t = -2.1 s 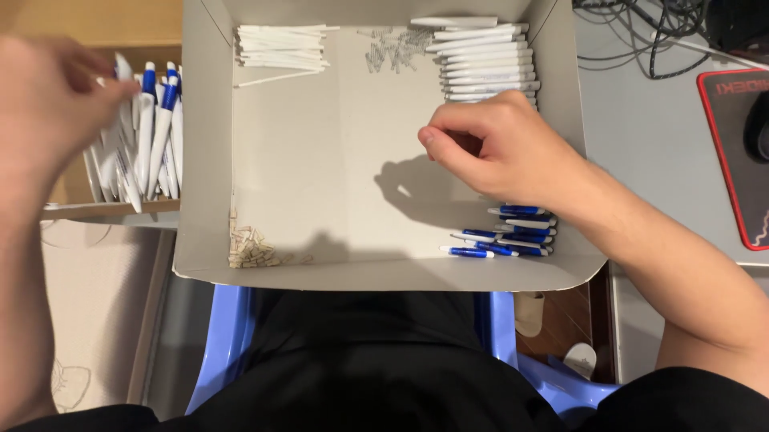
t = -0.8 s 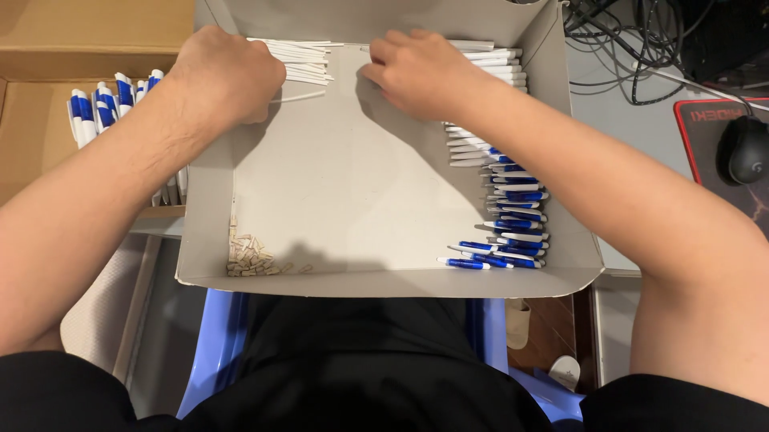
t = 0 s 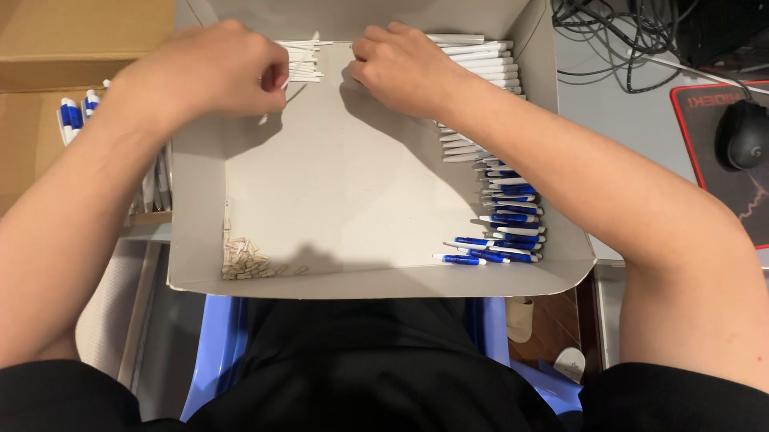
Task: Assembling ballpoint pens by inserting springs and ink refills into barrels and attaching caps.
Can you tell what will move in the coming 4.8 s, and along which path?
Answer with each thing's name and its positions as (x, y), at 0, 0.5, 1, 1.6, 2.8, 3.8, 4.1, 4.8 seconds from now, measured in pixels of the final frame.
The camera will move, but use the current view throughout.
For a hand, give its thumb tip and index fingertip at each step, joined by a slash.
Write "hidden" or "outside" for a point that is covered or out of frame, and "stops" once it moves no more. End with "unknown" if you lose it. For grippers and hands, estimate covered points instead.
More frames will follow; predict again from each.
thin white ink refill: (292, 74) (256, 157) (274, 189) (285, 204) (270, 186) (301, 176) (319, 188) (326, 187)
small metal spring: hidden hidden (339, 95) (339, 95) (339, 95) (380, 126) (365, 158) (356, 165)
left hand: (273, 94)/(265, 101) (297, 172)/(299, 169) (305, 189)/(317, 193) (304, 201)/(322, 196) (290, 186)/(308, 173) (306, 190)/(320, 175) (316, 201)/(326, 196) (319, 203)/(326, 199)
right hand: (379, 66)/(379, 79) (383, 60)/(385, 78) outside/(387, 23) (402, 46)/(400, 36) (340, 111)/(324, 94) (411, 127)/(409, 123) (395, 155)/(395, 163) (389, 163)/(390, 169)

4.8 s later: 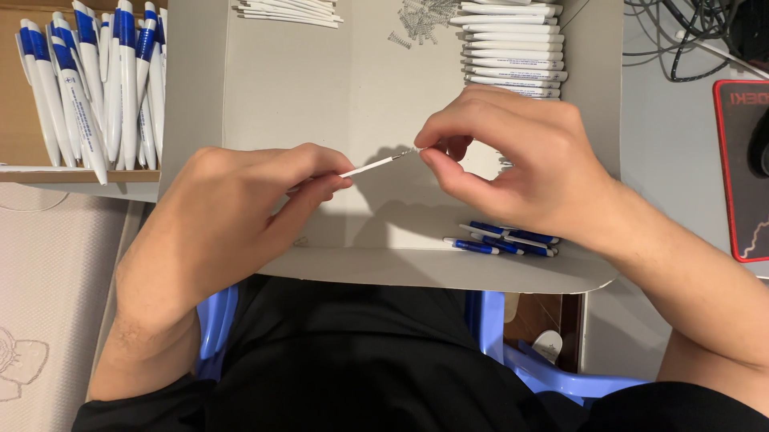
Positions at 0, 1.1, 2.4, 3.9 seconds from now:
thin white ink refill: (354, 172) (554, 105) (648, 51) (483, 104)
small metal spring: (408, 152) (598, 115) hidden hidden
white pen barrel: hidden hidden (509, 139) (375, 142)
left hand: (334, 183)/(342, 179) (509, 107)/(496, 120) (457, 127)/(465, 134) (314, 156)/(312, 168)
right hand: (424, 144)/(424, 151) (511, 112)/(523, 107) (655, 45)/(612, 56) (460, 98)/(446, 107)

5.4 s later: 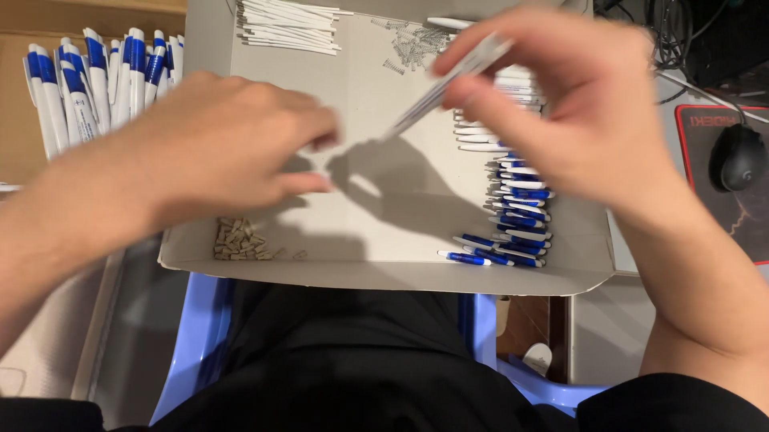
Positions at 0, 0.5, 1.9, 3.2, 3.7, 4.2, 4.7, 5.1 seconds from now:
white pen barrel: (447, 86) (430, 206) (431, 232) (425, 241) (428, 236) (438, 160) (420, 190) (420, 192)
small beige click mechanism piece: hidden hidden hidden hidden hidden (405, 118) (438, 159) (437, 173)
left hand: (323, 194)/(324, 164) (183, 176)/(216, 203) (227, 193)/(234, 218) (230, 189)/(231, 217) (227, 179)/(235, 213) (396, 119)/(394, 115) (432, 164)/(439, 161) (429, 173)/(434, 171)
right hand: (447, 80)/(445, 78) (437, 220)/(415, 203) (437, 236)/(409, 229) (440, 250)/(412, 244) (439, 242)/(409, 234) (437, 168)/(428, 176) (425, 203)/(408, 199) (425, 205)/(411, 200)

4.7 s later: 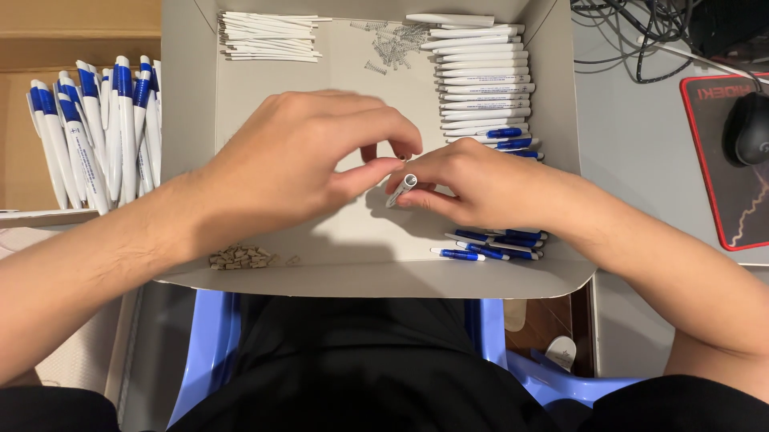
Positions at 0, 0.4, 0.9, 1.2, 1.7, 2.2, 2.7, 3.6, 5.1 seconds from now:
white pen barrel: (401, 191) (400, 193) (401, 193) (401, 193) (399, 194) (399, 195) (401, 196) (394, 195) (353, 141)
small beige click mechanism piece: (406, 160) (408, 173) (418, 163) (420, 151) (427, 183) (419, 184) (420, 186) hidden (398, 126)
left hand: (400, 165)/(407, 162) (400, 173)/(405, 171) (408, 160)/(414, 161) (402, 152)/(423, 150) (420, 178)/(428, 185) (412, 179)/(422, 181) (414, 181)/(425, 181) (402, 192)/(415, 186) (382, 134)/(408, 122)
right hand: (405, 204)/(391, 200) (405, 205)/(393, 201) (404, 205)/(392, 202) (405, 205)/(392, 201) (403, 204)/(430, 208) (406, 204)/(410, 207) (403, 206)/(432, 208) (452, 209)/(451, 203) (438, 140)/(432, 118)

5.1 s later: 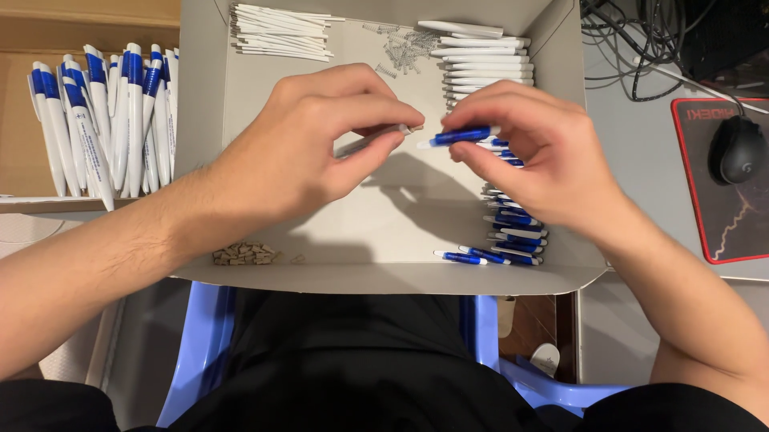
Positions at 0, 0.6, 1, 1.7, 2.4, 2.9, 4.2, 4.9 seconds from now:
white pen barrel: (370, 140) (370, 151) (377, 150) (382, 159) (375, 161) hidden (381, 162) (379, 162)
small beige click mechanism piece: (415, 128) (412, 148) hidden hidden hidden hidden hidden hidden
blue pen cap with white clip: (461, 136) (450, 140) (452, 144) (430, 159) (431, 159) (426, 174) (425, 156) (427, 157)
left hand: (399, 135)/(425, 125) (403, 153)/(430, 140) (410, 160)/(416, 147) (416, 177)/(420, 161) (419, 180)/(420, 150) (424, 197)/(403, 170) (412, 181)/(413, 157) (409, 179)/(424, 152)
right hand: (451, 144)/(446, 123) (443, 147)/(442, 132) (437, 154)/(435, 135) (439, 154)/(446, 148) (437, 167)/(434, 156) (444, 164)/(459, 200) (441, 160)/(436, 159) (439, 165)/(434, 166)

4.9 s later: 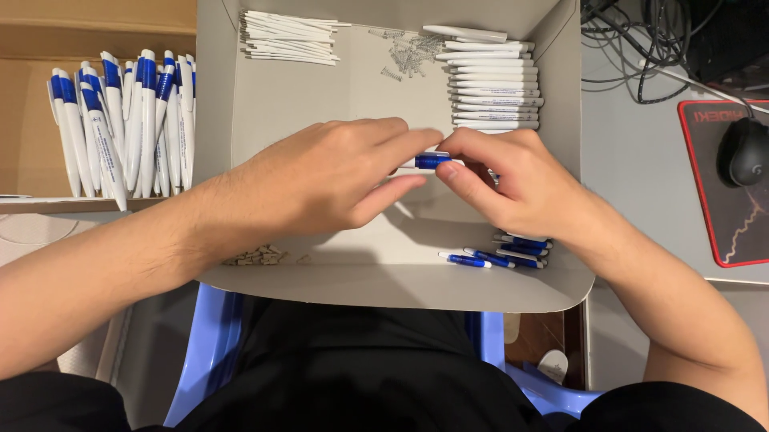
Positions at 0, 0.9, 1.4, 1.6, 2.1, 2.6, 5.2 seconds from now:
white pen barrel: (387, 164) (388, 161) (388, 154) (392, 148) (394, 144) (398, 146) hidden
blue pen cap with white clip: (434, 160) (431, 158) (444, 151) (439, 148) (445, 150) (453, 147) hidden
left hand: (416, 181)/(431, 154) (408, 177)/(414, 157) (418, 169)/(404, 152) (419, 167)/(405, 139) (405, 143)/(395, 150) (414, 161)/(396, 158) (265, 215)/(240, 226)
right hand: (446, 167)/(440, 168) (449, 153)/(447, 172) (446, 158)/(443, 156) (453, 148)/(455, 167) (444, 160)/(448, 157) (444, 159)/(444, 150) unknown

